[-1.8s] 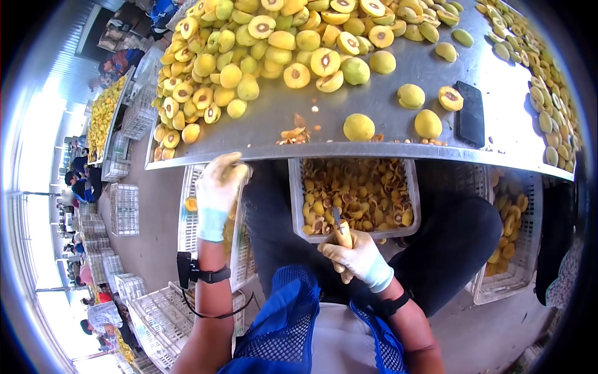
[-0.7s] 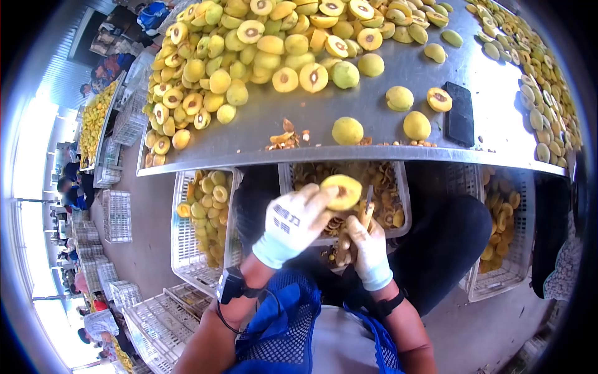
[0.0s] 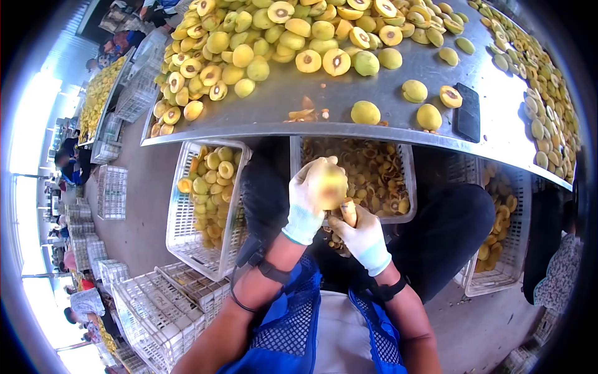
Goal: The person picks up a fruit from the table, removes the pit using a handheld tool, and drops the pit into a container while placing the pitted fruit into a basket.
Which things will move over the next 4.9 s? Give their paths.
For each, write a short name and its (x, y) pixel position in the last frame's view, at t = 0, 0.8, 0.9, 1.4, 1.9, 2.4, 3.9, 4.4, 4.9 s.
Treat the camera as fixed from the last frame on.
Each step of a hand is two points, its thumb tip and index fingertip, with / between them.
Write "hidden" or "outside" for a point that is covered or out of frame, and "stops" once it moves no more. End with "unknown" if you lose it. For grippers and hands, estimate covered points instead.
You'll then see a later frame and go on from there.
wooden-handled pitting knife: (349, 211) (345, 217) (345, 218) (340, 221) (333, 227) (344, 217) (353, 204) (367, 203) (346, 211)
yellow peach half: (330, 188) (349, 192) (349, 193) (346, 201) (335, 201) hidden hidden hidden hidden
yellow peach half: (308, 62) (308, 62) (308, 62) (308, 62) (308, 62) (308, 62) (335, 132) (326, 194) (329, 187)
left hand: (318, 161)/(333, 162) (346, 173)/(351, 174) (347, 175)/(352, 175) (341, 172)/(352, 187) (320, 167)/(334, 181) (213, 148)/(209, 143) (335, 134)/(328, 115) (328, 199)/(331, 177) (333, 192)/(323, 166)
right hand: (332, 218)/(336, 220) (328, 238)/(332, 242) (329, 240)/(331, 245) (328, 243)/(325, 252) (323, 253)/(320, 260) (328, 237)/(323, 243) (334, 213)/(329, 216) (345, 210)/(342, 211) (332, 221)/(333, 224)

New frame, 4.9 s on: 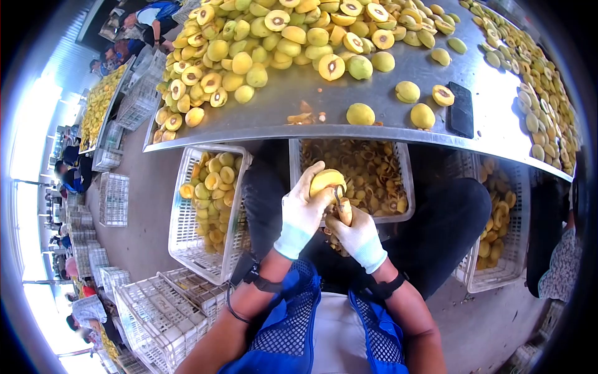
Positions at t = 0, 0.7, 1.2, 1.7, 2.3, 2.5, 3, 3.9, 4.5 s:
wooden-handled pitting knife: (344, 209) (342, 212) (347, 219) (344, 218) (346, 217) (346, 220) (344, 226) (338, 229) (337, 228)
yellow peach half: (327, 185) (329, 192) (334, 195) (331, 195) (331, 194) (332, 197) (334, 202) (330, 207) (333, 207)
left hand: (331, 190)/(320, 166) (343, 209)/(330, 171) (345, 207)/(334, 176) (345, 206)/(328, 177) (343, 203)/(326, 174) (342, 207)/(329, 179) (345, 211)/(342, 191) (340, 213)/(346, 206) (341, 209)/(347, 200)
right hand: (331, 219)/(332, 222) (326, 227)/(332, 235) (332, 229)/(338, 238) (329, 223)/(335, 232) (331, 220)/(335, 226) (331, 223)/(334, 230) (327, 244)/(333, 247) (325, 252)/(326, 260) (325, 251)/(327, 259)

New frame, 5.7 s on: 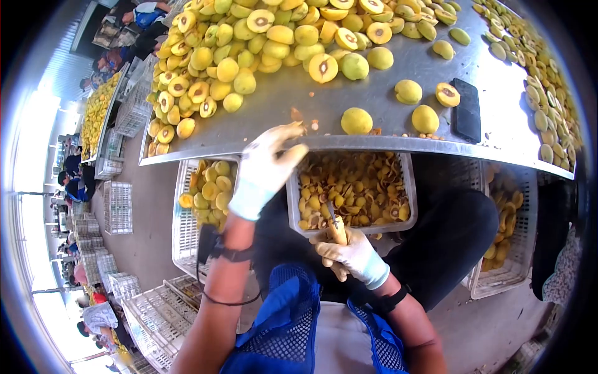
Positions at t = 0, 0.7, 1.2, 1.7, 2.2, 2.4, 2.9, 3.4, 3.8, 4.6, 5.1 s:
wooden-handled pitting knife: (336, 228) (348, 221) (351, 219) (347, 230) (339, 238) (338, 239) (334, 243) (336, 242) (333, 234) (345, 222) (365, 212)
yellow peach half: (356, 122) (331, 112) (337, 195) (335, 204) (339, 216) (337, 218) (334, 223) (282, 199) hidden hidden hidden
yellow peach half: (323, 68) (323, 68) (323, 68) (323, 68) (323, 68) (323, 68) (323, 68) (323, 68) (323, 68) (330, 90) (340, 196)
left hand: (301, 148)/(298, 131) (314, 105)/(328, 90) (318, 171)/(345, 165) (346, 211)/(346, 188) (342, 202)/(349, 207) (337, 199)/(349, 205) (332, 203)/(345, 213) (278, 187)/(288, 182) (261, 131)/(255, 119) (331, 90)/(322, 75) (342, 202)/(349, 173)
right hand: (319, 246)/(316, 242) (331, 236)/(329, 234) (335, 228)/(337, 224) (331, 239)/(335, 243) (325, 259)/(329, 262) (326, 262)/(329, 266) (322, 269)/(325, 272) (322, 265)/(319, 268) (319, 252)/(316, 253) (330, 236)/(327, 236) (344, 221)/(341, 223)

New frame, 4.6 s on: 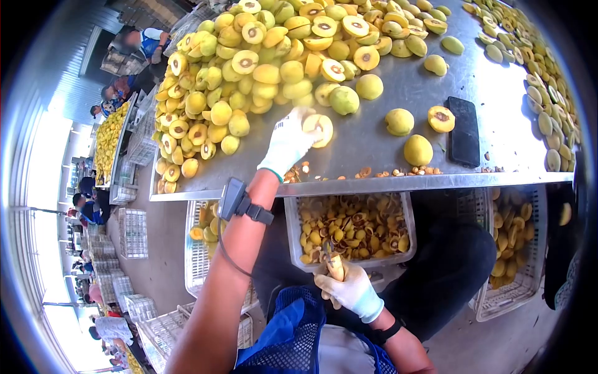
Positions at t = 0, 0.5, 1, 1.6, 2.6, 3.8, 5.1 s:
wooden-handled pitting knife: (334, 265) (352, 256) (332, 266) (332, 274) (326, 284) (342, 265) (339, 271)
yellow peach half: (318, 130) (327, 242) (312, 250) (312, 255) (279, 248) hidden hidden
greenish peach half: (344, 100) (344, 100) (344, 100) (344, 100) (344, 100) (345, 132) (319, 251)
left hand: (318, 131)/(309, 114) (329, 247)/(335, 219) (316, 260)/(315, 225) (326, 263)/(320, 238) (263, 231)/(282, 225) (340, 121)/(344, 112) (335, 273)/(324, 228)
right hand: (319, 278)/(317, 278) (331, 265)/(330, 266) (319, 276)/(323, 277) (317, 284)/(323, 287) (309, 307)/(308, 310) (326, 278)/(326, 275) (323, 280)/(329, 272)

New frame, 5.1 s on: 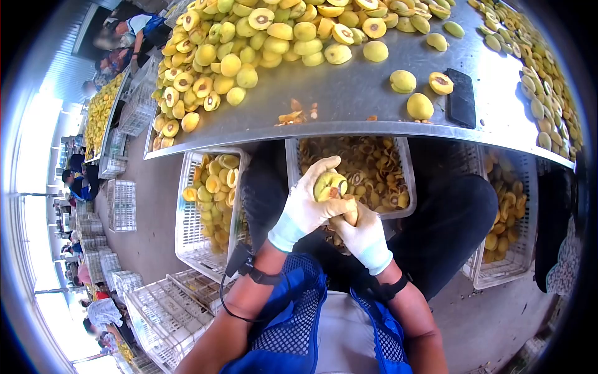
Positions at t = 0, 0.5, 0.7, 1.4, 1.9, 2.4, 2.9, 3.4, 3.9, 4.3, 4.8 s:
wooden-handled pitting knife: (349, 210) (360, 197) (359, 197) (358, 197) (335, 212) (339, 222) stops
greenish peach half: (330, 187) (333, 204) (336, 209) (327, 204) (315, 192) (320, 197) (319, 199) (320, 201) (323, 203) stops
left hand: (347, 207)/(335, 163) (346, 229)/(342, 180) (351, 233)/(344, 184) (342, 226)/(334, 179) (332, 215)/(312, 167) (338, 214)/(327, 179) (338, 214)/(328, 182) (336, 211)/(324, 185) (337, 219)/(335, 189) (336, 212)/(332, 186) (340, 207)/(344, 198)
right hand: (332, 219)/(338, 213) (342, 203)/(344, 206) (342, 203)/(343, 206) (339, 207)/(339, 209) (324, 224)/(328, 225) (322, 234)/(330, 244) (324, 238)/(329, 245) (321, 232)/(328, 240) (319, 248)/(326, 249) (324, 235)/(330, 237) (329, 237)/(334, 242)

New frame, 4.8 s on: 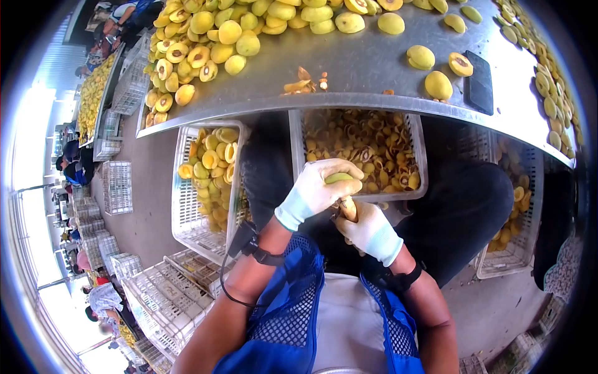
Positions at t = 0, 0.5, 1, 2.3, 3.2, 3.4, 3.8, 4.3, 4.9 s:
wooden-handled pitting knife: (348, 207) (346, 209) (344, 210) (347, 202) (351, 190) (358, 189) (373, 180) (388, 177) (370, 188)
greenish peach half: (340, 181) (340, 184) (341, 187) (303, 166) hidden hidden hidden hidden hidden
yellow peach half: (420, 57) (420, 57) (420, 57) (420, 57) (420, 57) (420, 57) (425, 59) (379, 117) (357, 159)
left hand: (353, 188)/(358, 178) (353, 191)/(358, 182) (351, 186)/(357, 182) (285, 148)/(302, 144) (337, 160)/(340, 144) (354, 112)/(356, 99) (429, 70)/(434, 48) (374, 106)/(381, 90) (354, 170)/(358, 140)
right hand: (340, 220)/(344, 225) (336, 228)/(339, 228) (334, 232)/(344, 239) (338, 210)/(345, 210) (346, 199)/(361, 201) (350, 195)/(360, 197) (361, 189)/(370, 189) (371, 182)/(371, 181) (353, 199)/(356, 205)

